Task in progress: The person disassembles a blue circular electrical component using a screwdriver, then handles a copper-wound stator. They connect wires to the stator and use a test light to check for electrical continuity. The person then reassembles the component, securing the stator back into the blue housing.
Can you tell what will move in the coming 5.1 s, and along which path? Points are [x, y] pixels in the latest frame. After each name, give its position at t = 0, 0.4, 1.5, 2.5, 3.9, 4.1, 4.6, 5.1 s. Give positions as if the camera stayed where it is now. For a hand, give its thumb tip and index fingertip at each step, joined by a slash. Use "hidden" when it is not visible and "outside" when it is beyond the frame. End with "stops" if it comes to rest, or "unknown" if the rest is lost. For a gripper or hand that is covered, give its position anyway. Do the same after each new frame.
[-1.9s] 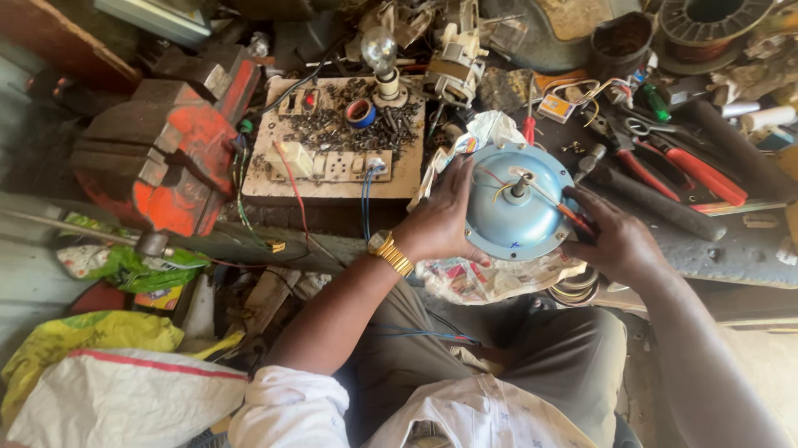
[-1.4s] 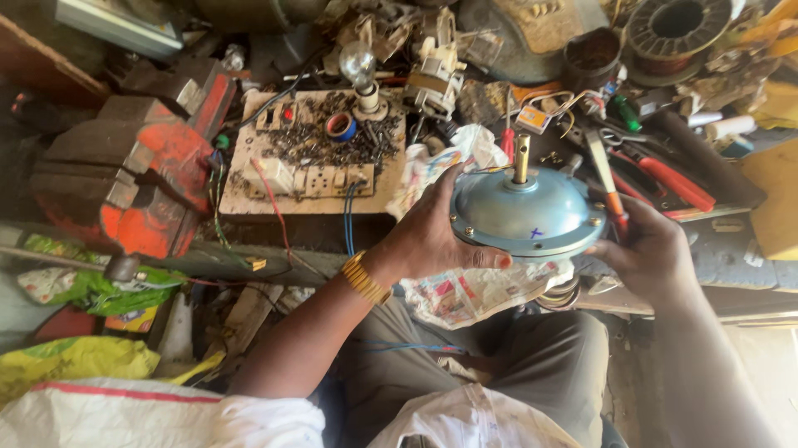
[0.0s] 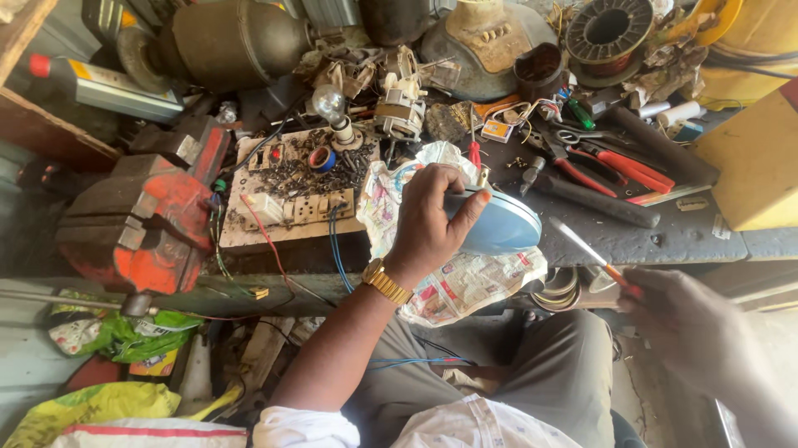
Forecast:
blue round fan motor housing: [491, 221] [497, 226] [504, 224] [473, 170] [455, 168] stops
orange-handled flat screwdriver: [601, 263] [588, 246] [606, 245] [592, 234] [582, 239] [586, 234] [576, 231] [577, 242]
red-handled screwdriver: [474, 142] [474, 142] [474, 142] [474, 142] [392, 115] [379, 170] [384, 158] [381, 166]
left hand: [487, 195]/[459, 190] [493, 211]/[468, 199] [507, 181]/[474, 182] [477, 144]/[452, 141] [401, 120]/[401, 131] [378, 176]/[370, 182] [378, 161]/[377, 167] [384, 173]/[362, 176]
right hand: [631, 306]/[634, 273] [619, 280]/[620, 247] [638, 268]/[629, 240] [628, 234]/[611, 222] [610, 247]/[599, 233] [616, 241]/[602, 227] [603, 234]/[592, 221] [608, 248]/[592, 233]

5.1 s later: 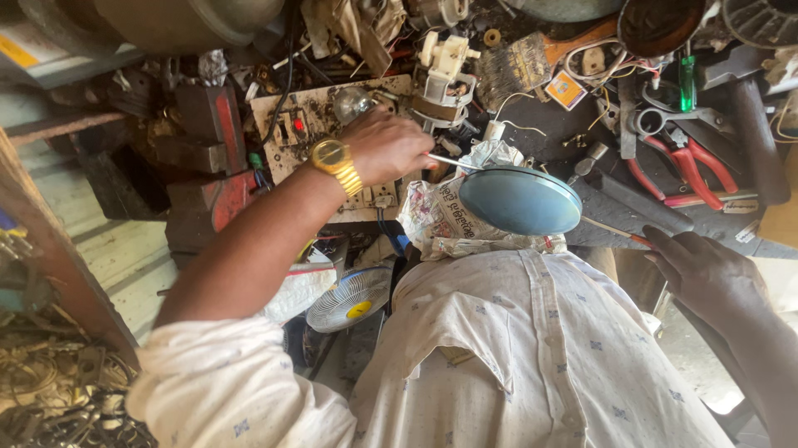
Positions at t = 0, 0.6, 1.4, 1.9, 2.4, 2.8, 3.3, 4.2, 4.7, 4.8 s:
blue round fan motor housing: [520, 200] [525, 196] [551, 190] [546, 190] [550, 195] [544, 201] [542, 204] stops
orange-handled flat screwdriver: [628, 235] [630, 229] [643, 217] [636, 227] [648, 225] [647, 227] stops
red-handled screwdriver: [428, 156] [448, 158] [445, 165] [443, 164] [453, 173] [453, 187] [451, 196] [437, 194] stops
left hand: [432, 167]/[405, 164] [450, 165]/[415, 155] [451, 170]/[420, 176] [449, 170]/[418, 172] [460, 176]/[425, 184] [458, 188]/[421, 200] [454, 197]/[419, 213] [443, 202]/[413, 202] [448, 203]/[420, 204] [446, 197]/[421, 198]
right hand: [652, 259]/[649, 231] [644, 244]/[650, 225] [654, 236]/[668, 217] [649, 245]/[654, 223] [665, 241]/[673, 226] [660, 235]/[685, 238] [661, 238]/[678, 236] [655, 240]/[668, 233] [656, 241]/[665, 229] [655, 237]/[659, 227]

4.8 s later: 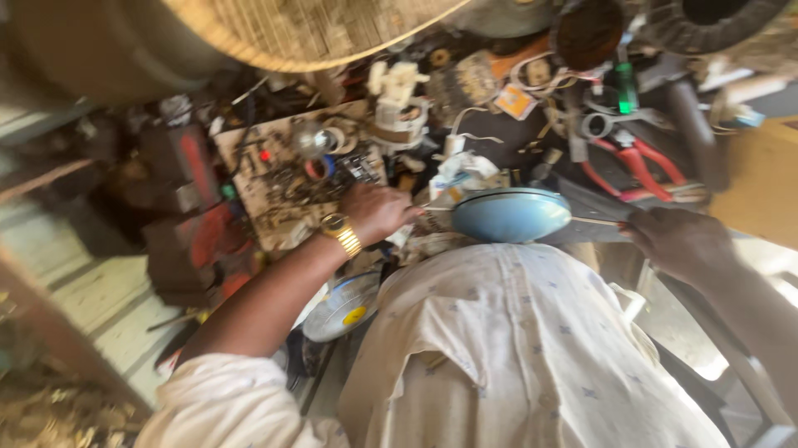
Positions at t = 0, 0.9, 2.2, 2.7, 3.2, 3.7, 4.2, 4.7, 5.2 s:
blue round fan motor housing: [511, 215] [505, 212] [507, 197] [503, 203] [502, 193] [504, 197] [511, 203] [509, 201] [510, 211]
red-handled screwdriver: [416, 209] [416, 206] [415, 196] [404, 196] [400, 185] [397, 188] [411, 200] [403, 195] [409, 206]
left hand: [422, 212]/[400, 215] [425, 206]/[389, 217] [418, 198]/[388, 204] [415, 204]/[388, 198] [409, 191]/[389, 188] [394, 203]/[376, 193] [411, 209]/[397, 197] [411, 202]/[391, 194] [418, 208]/[382, 222]
right hand: [630, 231]/[635, 221] [615, 230]/[635, 227] [610, 226]/[627, 227] [615, 238]/[632, 235] [610, 228]/[624, 228] [639, 248]/[639, 225] [642, 237]/[631, 210] [634, 234]/[642, 221] [627, 238]/[650, 237]

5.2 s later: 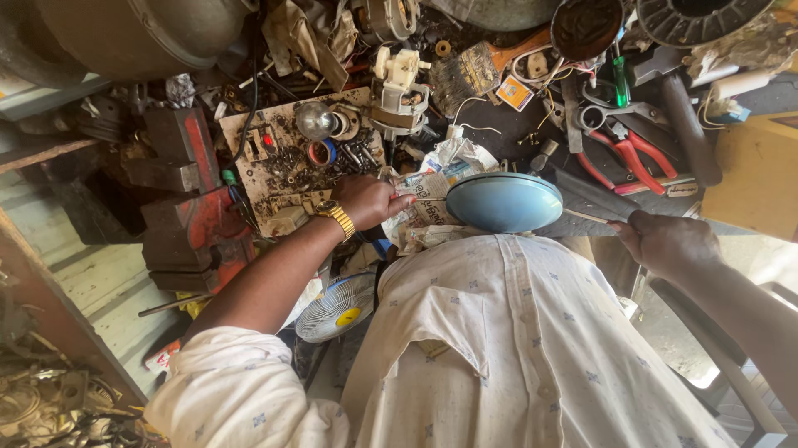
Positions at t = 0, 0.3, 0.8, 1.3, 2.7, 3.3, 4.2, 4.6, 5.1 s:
blue round fan motor housing: [504, 203] [503, 207] [505, 199] [493, 189] [507, 186] [529, 194] [518, 197] [514, 189] [509, 188]
orange-handled flat screwdriver: [607, 221] [606, 230] [601, 233] [577, 230] [615, 167] [667, 152] [637, 156] [629, 142] [621, 152]
red-handled screwdriver: [404, 199] [405, 202] [414, 184] [400, 172] [423, 173] [445, 191] [434, 179] [441, 180] [447, 184]
left hand: [413, 200]/[377, 215] [412, 203]/[381, 216] [423, 189]/[393, 197] [409, 174]/[377, 181] [431, 177]/[396, 181] [456, 193]/[424, 202] [438, 192]/[413, 181] [447, 185]/[410, 197] [452, 185]/[426, 187]
right hand: [616, 227]/[638, 227] [612, 235]/[631, 236] [598, 239]/[620, 242] [587, 236]/[597, 242] [641, 179]/[664, 166] [667, 154]/[679, 122] [665, 165]/[672, 143] [637, 152]/[657, 123] [621, 163]/[651, 144]

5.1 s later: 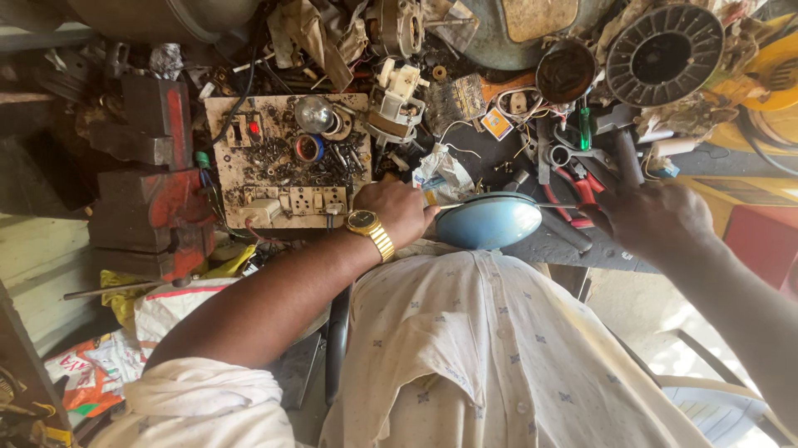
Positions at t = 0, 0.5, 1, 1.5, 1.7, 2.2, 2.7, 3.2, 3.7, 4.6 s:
blue round fan motor housing: [487, 221] [489, 215] [486, 194] [493, 196] [491, 192] [485, 193] [482, 210] [479, 217] [480, 217] [474, 210]
orange-handled flat screwdriver: [582, 205] [587, 206] [591, 203] [589, 211] [584, 208] [581, 209] [577, 226] [573, 232] [570, 240] [556, 238]
red-handled screwdriver: [431, 209] [435, 209] [408, 178] [405, 163] [399, 164] [387, 172] [392, 188] [395, 189] [395, 191] [398, 183]
left hand: [438, 210]/[410, 209] [442, 211]/[416, 219] [420, 182]/[379, 190] [413, 168]/[375, 170] [409, 166]/[371, 171] [404, 176]/[373, 182] [403, 193]/[377, 192] [404, 197]/[372, 201] [406, 195]/[376, 197] [408, 184]/[367, 192]
right hand: [583, 214]/[604, 203] [578, 216]/[603, 220] [603, 213]/[616, 197] [594, 216]/[600, 207] [590, 218]/[605, 209] [594, 214]/[614, 209] [587, 244]/[604, 219] [590, 245]/[589, 229] [580, 254]/[599, 240] [562, 242]/[578, 242]

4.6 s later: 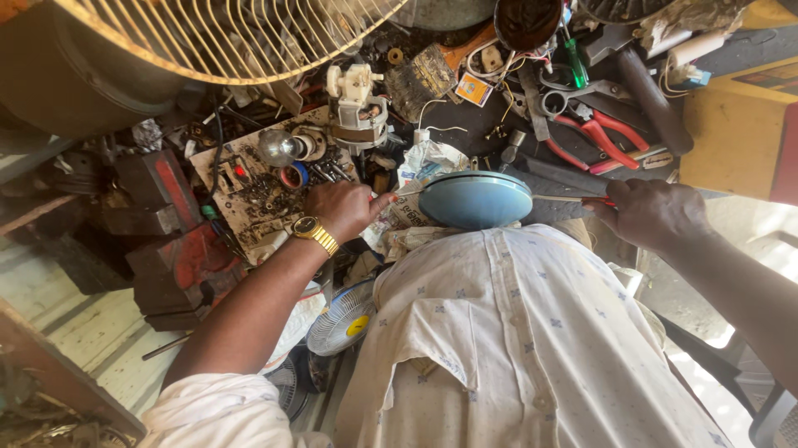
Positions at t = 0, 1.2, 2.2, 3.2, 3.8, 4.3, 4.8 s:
blue round fan motor housing: [475, 199] [473, 192] [473, 182] [475, 195] [481, 197] [488, 203] [484, 212]
orange-handled flat screwdriver: [583, 200] [585, 192] [572, 187] [574, 197] [582, 182] [619, 150] [547, 194]
red-handled screwdriver: [387, 198] [379, 197] [376, 192] [381, 207] [385, 232] [381, 256] [437, 204]
left hand: [394, 197]/[361, 214] [389, 197]/[361, 210] [386, 192]/[362, 205] [393, 206]/[365, 218] [395, 228]/[371, 247] [389, 256]/[365, 272] [456, 217]/[442, 191]
right hand: [589, 205]/[614, 196] [591, 197]/[614, 191] [576, 192]/[597, 195] [582, 204]/[603, 201] [593, 193]/[611, 181] [619, 179]/[634, 148] [525, 231]/[540, 213]

